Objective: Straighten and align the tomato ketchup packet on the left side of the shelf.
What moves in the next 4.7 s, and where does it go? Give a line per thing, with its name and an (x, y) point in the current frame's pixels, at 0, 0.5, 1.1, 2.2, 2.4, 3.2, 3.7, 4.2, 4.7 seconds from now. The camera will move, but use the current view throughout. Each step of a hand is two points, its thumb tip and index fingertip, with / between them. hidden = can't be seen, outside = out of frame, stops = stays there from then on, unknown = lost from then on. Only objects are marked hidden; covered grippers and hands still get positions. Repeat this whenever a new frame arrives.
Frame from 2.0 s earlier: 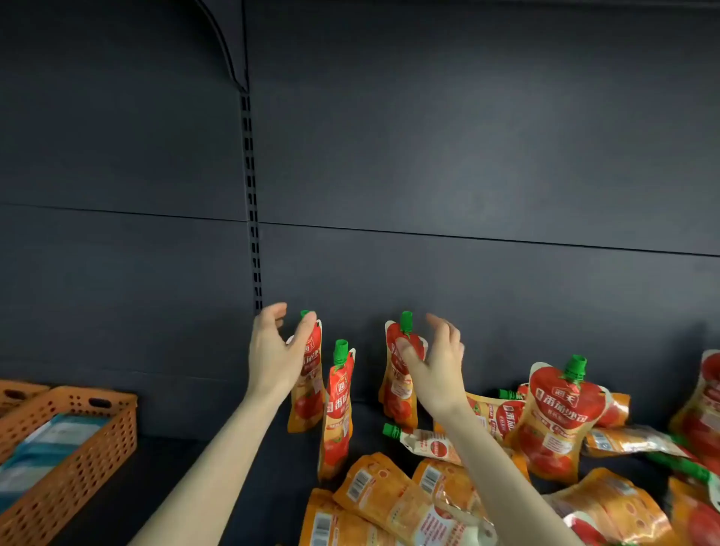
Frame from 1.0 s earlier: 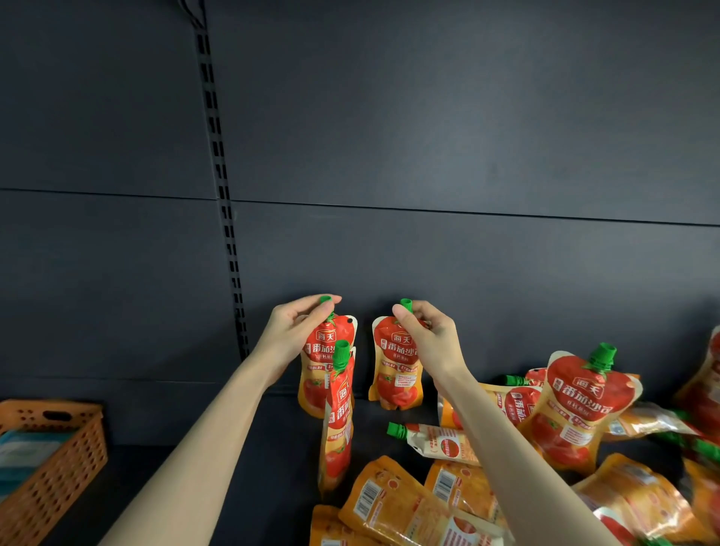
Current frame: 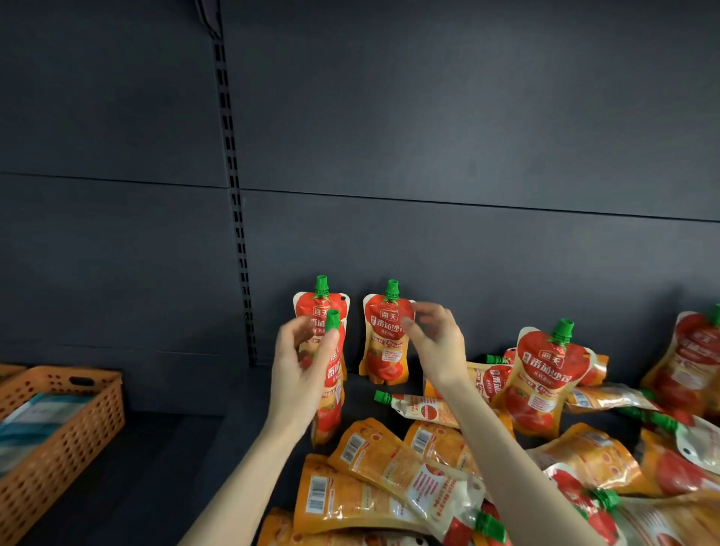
red ketchup pouch with green cap: (328, 377) (332, 378) (333, 381) (316, 368) (314, 360) (317, 359) (311, 347) stops
red ketchup pouch with green cap: (436, 411) (439, 413) (437, 417) (381, 363) (382, 360) (380, 360) (384, 348) stops
red ketchup pouch with green cap: (405, 471) (405, 471) (405, 471) (405, 471) (405, 471) (405, 471) (405, 471) (383, 456) (388, 463)
red ketchup pouch with green cap: (444, 449) (444, 449) (444, 449) (444, 449) (444, 449) (444, 449) (444, 449) (464, 457) (470, 463)
left hand: (333, 334)/(320, 316) (335, 363)/(328, 348) (333, 370)/(330, 358) (326, 383)/(319, 355) (323, 373)/(315, 343) (321, 373)/(307, 348) (326, 401)/(315, 374) outside/(484, 488) (530, 534)/(489, 497)
right hand: (405, 316)/(410, 304) (402, 417)/(410, 394) (397, 415)/(401, 398) (377, 364)/(390, 342) (383, 359)/(394, 338) (382, 358)/(395, 335) (431, 396)/(433, 379) (532, 521)/(517, 479) (547, 532)/(530, 492)

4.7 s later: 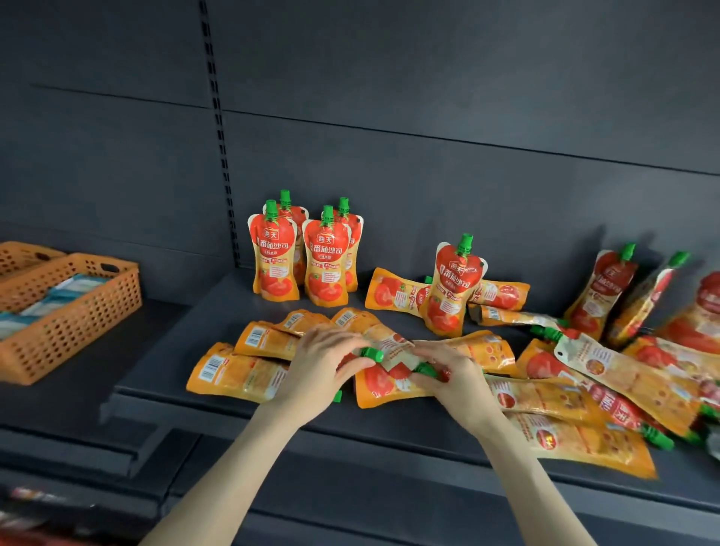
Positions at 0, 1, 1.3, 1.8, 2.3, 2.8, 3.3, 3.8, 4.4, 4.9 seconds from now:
red ketchup pouch with green cap: (321, 335) (307, 288) (288, 279) (284, 275) (286, 275) (282, 272) (281, 257) stops
red ketchup pouch with green cap: (382, 342) (354, 289) (339, 284) (343, 283) (340, 281) (336, 278) (341, 267) stops
red ketchup pouch with green cap: (276, 343) (276, 343) (276, 343) (276, 343) (276, 343) (276, 343) (276, 343) (293, 351) (304, 349) (317, 338)
left hand: (378, 354)/(371, 346) (304, 257)/(307, 248) (289, 243)/(293, 234) (286, 275)/(282, 245) (285, 277)/(286, 254) (275, 283)/(262, 263) (324, 377)/(314, 354) (328, 372)/(311, 353) (341, 350)/(321, 350) (338, 329)/(332, 330)
right hand: (410, 375)/(406, 350) (353, 246)/(363, 239) (343, 241)/(347, 238) (333, 275)/(351, 259) (335, 275)/(351, 260) (337, 291)/(359, 277) (373, 372)/(380, 349) (384, 387)/(402, 351) (414, 382)/(459, 351) (422, 384)/(456, 346)

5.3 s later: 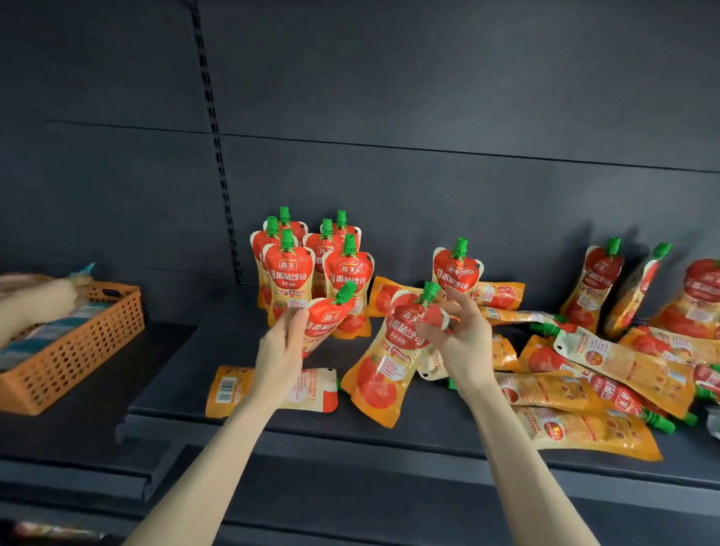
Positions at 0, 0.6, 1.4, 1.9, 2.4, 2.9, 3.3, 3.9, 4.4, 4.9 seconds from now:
red ketchup pouch with green cap: (315, 323) (281, 311) (300, 308) (297, 307) (299, 297) stops
red ketchup pouch with green cap: (394, 357) (345, 303) (361, 311) (363, 311) (372, 300) stops
red ketchup pouch with green cap: (273, 391) (273, 391) (273, 391) (273, 391) (294, 400) (359, 401) (366, 401) (407, 352) (368, 356) (342, 350)
red ketchup pouch with green cap: (472, 357) (472, 357) (472, 357) (472, 357) (462, 357) (473, 357) (476, 358) (490, 329) (421, 336) (409, 340)
left hand: (304, 310)/(312, 302) (269, 285)/(277, 282) (306, 317)/(294, 289) (296, 332)/(276, 309) (342, 393)/(326, 380) (425, 410)/(381, 374) (428, 403)/(387, 380) (419, 345)/(413, 324) (376, 323)/(364, 314) (357, 351)/(348, 322)
right hand: (416, 325)/(439, 287) (356, 278)/(355, 257) (355, 322)/(370, 294) (360, 329)/(383, 304) (424, 375)/(433, 338) (445, 368)/(439, 360) (451, 380)/(445, 366) (494, 317)/(491, 325) (448, 303)/(435, 307) (401, 361)/(409, 341)

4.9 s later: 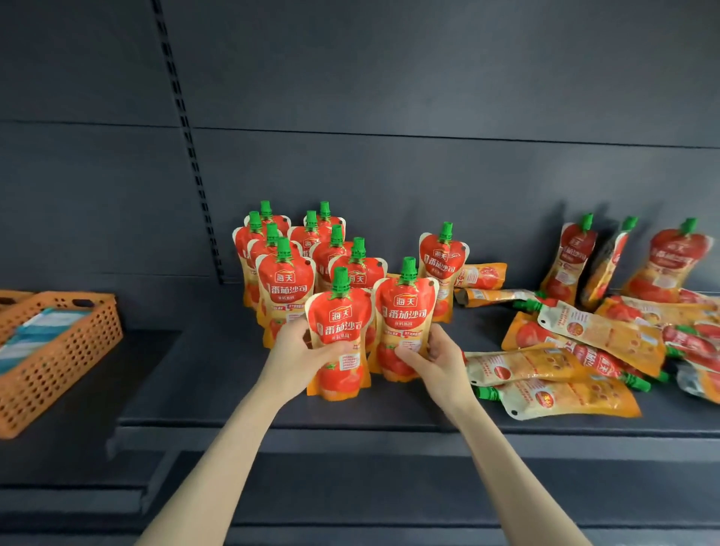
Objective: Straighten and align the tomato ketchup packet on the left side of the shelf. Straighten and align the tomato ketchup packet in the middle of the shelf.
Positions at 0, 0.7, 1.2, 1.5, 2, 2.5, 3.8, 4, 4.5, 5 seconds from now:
red ketchup pouch with green cap: (339, 341) (327, 329) (275, 327) (256, 324) (259, 324) (276, 343) stops
red ketchup pouch with green cap: (403, 325) (398, 324) (348, 325) (331, 324) stops
red ketchup pouch with green cap: (441, 272) (441, 272) (441, 272) (441, 272) (441, 272) (441, 272) (446, 274) (447, 271) (448, 233) (446, 256)
red ketchup pouch with green cap: (475, 276) (475, 276) (475, 276) (475, 276) (475, 276) (475, 276) (465, 275) (465, 273) (479, 250) (480, 255)
left hand: (354, 341)/(342, 313) (339, 356)/(323, 324) (287, 363)/(273, 338) (268, 361)/(253, 339) (268, 363)/(250, 337) (296, 383)/(293, 369) (457, 280)/(435, 267) (455, 278)/(438, 264) (455, 242)/(442, 231) (454, 268)/(441, 256)
right hand: (397, 347)/(404, 327) (389, 356)/(400, 336) (341, 359)/(353, 334) (328, 362)/(342, 333) (326, 364)/(346, 333) (395, 359)/(392, 356) (473, 269)/(464, 259) (478, 266)/(471, 260) (482, 260)/(481, 256) (480, 269)/(480, 256)

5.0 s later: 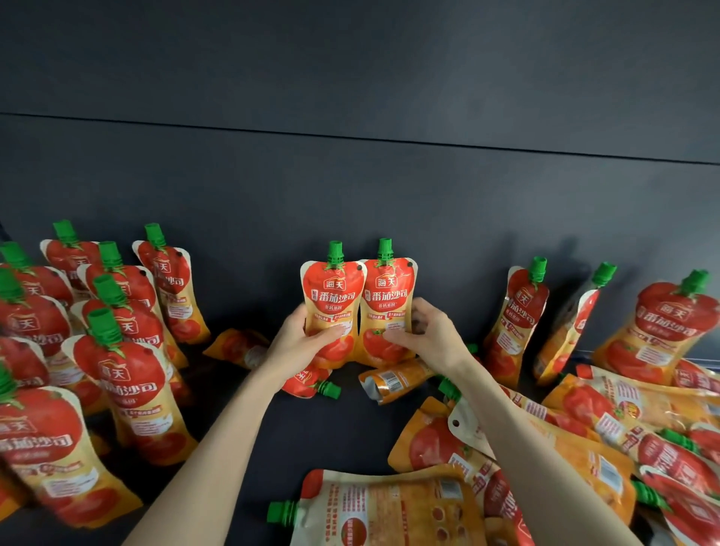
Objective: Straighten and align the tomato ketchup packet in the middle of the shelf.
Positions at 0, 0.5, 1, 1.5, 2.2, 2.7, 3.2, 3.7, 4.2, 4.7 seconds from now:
red ketchup pouch with green cap: (270, 360) (270, 360) (270, 360) (270, 360) (270, 360) (273, 374) (279, 379) (283, 381) (294, 359) (297, 366)
red ketchup pouch with green cap: (405, 378) (405, 378) (405, 378) (405, 378) (405, 378) (400, 384) (404, 379) (418, 367) (382, 366) (375, 375)
left hand: (346, 325)/(336, 303) (342, 322)/(329, 294) (330, 327)/(313, 304) (330, 324)/(311, 303) (324, 332)/(294, 303) (334, 417)/(333, 370) (335, 410)/(329, 402) (333, 391)/(328, 383) (294, 308)/(292, 326) (287, 313)/(324, 315)
right hand: (384, 328)/(391, 307) (390, 327)/(393, 303) (393, 328)/(400, 307) (390, 328)/(400, 308) (395, 335)/(413, 316) (397, 393)/(406, 361) (420, 359)/(451, 352) (441, 344)/(473, 316) (381, 329)/(387, 311) (364, 333)/(365, 304)

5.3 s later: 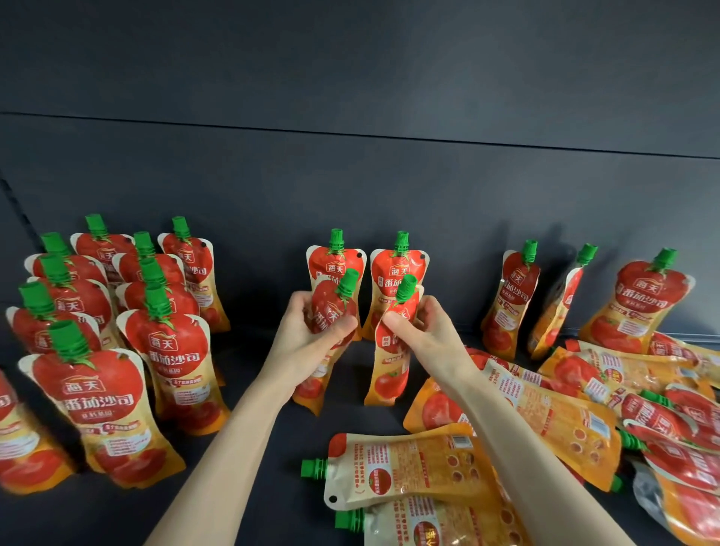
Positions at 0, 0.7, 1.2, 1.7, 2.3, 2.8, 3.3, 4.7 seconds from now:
red ketchup pouch with green cap: (326, 341) (301, 321) (303, 318) stops
red ketchup pouch with green cap: (394, 343) (375, 324) stops
red ketchup pouch with green cap: (407, 469) (407, 469) (407, 469) (407, 469) (410, 472) (393, 491) (389, 515) (303, 400)
red ketchup pouch with green cap: (444, 525) (444, 525) (444, 525) (444, 525) (444, 516) outside (446, 545) (374, 384)
left hand: (356, 318)/(333, 296) (322, 326)/(291, 308) (319, 333)/(293, 306) (319, 343)/(274, 312) (416, 525)/(383, 462) outside/(355, 494) outside/(346, 525) (324, 432)/(289, 383)
right hand: (382, 312)/(396, 296) (367, 319)/(388, 287) (368, 329)/(382, 296) (378, 334)/(396, 306) (473, 506)/(465, 456) outside/(472, 506) outside/(473, 513) (371, 423)/(375, 396)

